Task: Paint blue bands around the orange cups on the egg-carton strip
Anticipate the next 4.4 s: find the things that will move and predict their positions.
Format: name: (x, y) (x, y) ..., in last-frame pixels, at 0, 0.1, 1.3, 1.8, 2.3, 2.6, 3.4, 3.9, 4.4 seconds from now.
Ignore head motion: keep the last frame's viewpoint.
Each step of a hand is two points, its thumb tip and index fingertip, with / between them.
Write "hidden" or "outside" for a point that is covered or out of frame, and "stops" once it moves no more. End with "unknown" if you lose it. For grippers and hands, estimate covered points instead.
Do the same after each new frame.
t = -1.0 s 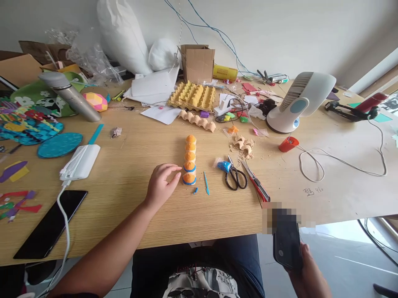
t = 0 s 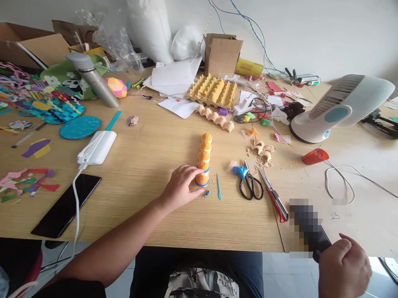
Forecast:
egg-carton strip with orange cups and blue bands: (205, 158) (205, 158) (205, 159) (206, 160) (210, 163) (206, 166) (209, 164) (211, 165) (212, 166)
thin blue craft tool: (219, 187) (219, 187) (225, 178) (221, 174) (223, 176) (220, 178) (231, 173) (230, 183) (230, 184)
left hand: (201, 187)/(204, 174) (201, 187)/(204, 174) (199, 187)/(195, 175) (203, 186)/(200, 177) (194, 171)/(199, 171) (196, 170)/(205, 172) (203, 166)/(207, 168) (204, 166)/(213, 169) (206, 167)/(213, 172)

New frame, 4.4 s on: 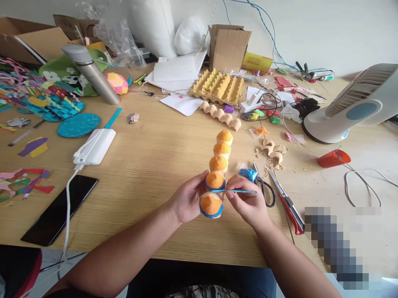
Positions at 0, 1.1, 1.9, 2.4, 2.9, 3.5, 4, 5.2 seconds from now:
left hand: (211, 170)/(220, 175) (210, 172)/(219, 172) (211, 171)/(219, 176) (213, 173)/(220, 178) (214, 175)/(222, 182) (216, 175)/(221, 185) (211, 172)/(219, 176) (211, 170)/(215, 177)
right hand: (226, 190)/(226, 195) (223, 189)/(228, 195) (228, 190)/(232, 194) (228, 191)/(233, 196) (229, 194)/(234, 199) (229, 195)/(234, 198) (225, 192)/(231, 198) (223, 194)/(225, 200)

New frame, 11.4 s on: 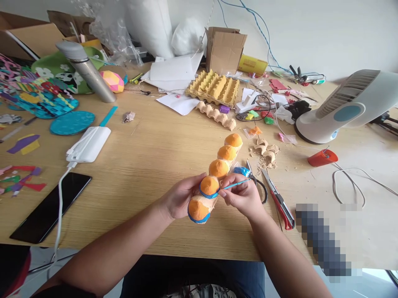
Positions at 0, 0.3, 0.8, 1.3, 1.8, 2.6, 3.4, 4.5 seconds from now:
egg-carton strip with orange cups and blue bands: (217, 172) (217, 172) (218, 174) (215, 169) (213, 168) (212, 167) (209, 163) (209, 163)
thin blue craft tool: (233, 185) (233, 186) (234, 186) (235, 190) (237, 192) (237, 195) (235, 191) (230, 194)
left hand: (207, 173)/(213, 186) (208, 174)/(212, 186) (209, 174)/(213, 187) (207, 171)/(215, 178) (208, 170)/(214, 175) (205, 169)/(211, 176) (204, 166)/(207, 174) (209, 171)/(206, 183)

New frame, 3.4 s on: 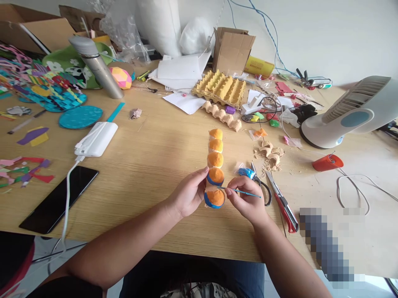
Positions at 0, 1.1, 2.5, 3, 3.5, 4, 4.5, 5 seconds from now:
thin blue craft tool: (241, 192) (237, 194) (236, 193) (236, 191) (237, 191) (249, 180) (242, 193) (240, 189)
left hand: (211, 166)/(213, 174) (216, 171)/(212, 183) (219, 177)/(212, 190) (218, 178)/(211, 190) (216, 178)/(214, 190) (210, 166)/(212, 171) (208, 166)/(216, 174) (210, 165)/(215, 174)
right hand: (224, 188)/(230, 194) (221, 188)/(225, 195) (222, 187)/(228, 195) (222, 186)/(229, 194) (223, 186)/(229, 193) (240, 176)/(241, 182) (225, 187)/(230, 194) (225, 186)/(230, 192)

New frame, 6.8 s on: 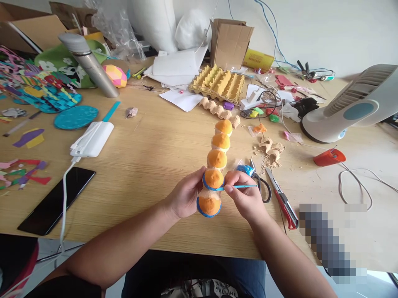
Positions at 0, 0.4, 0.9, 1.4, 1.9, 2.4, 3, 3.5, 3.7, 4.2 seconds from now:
egg-carton strip with orange cups and blue bands: (216, 163) (216, 163) (212, 158) (211, 157) (211, 156) (212, 159) stops

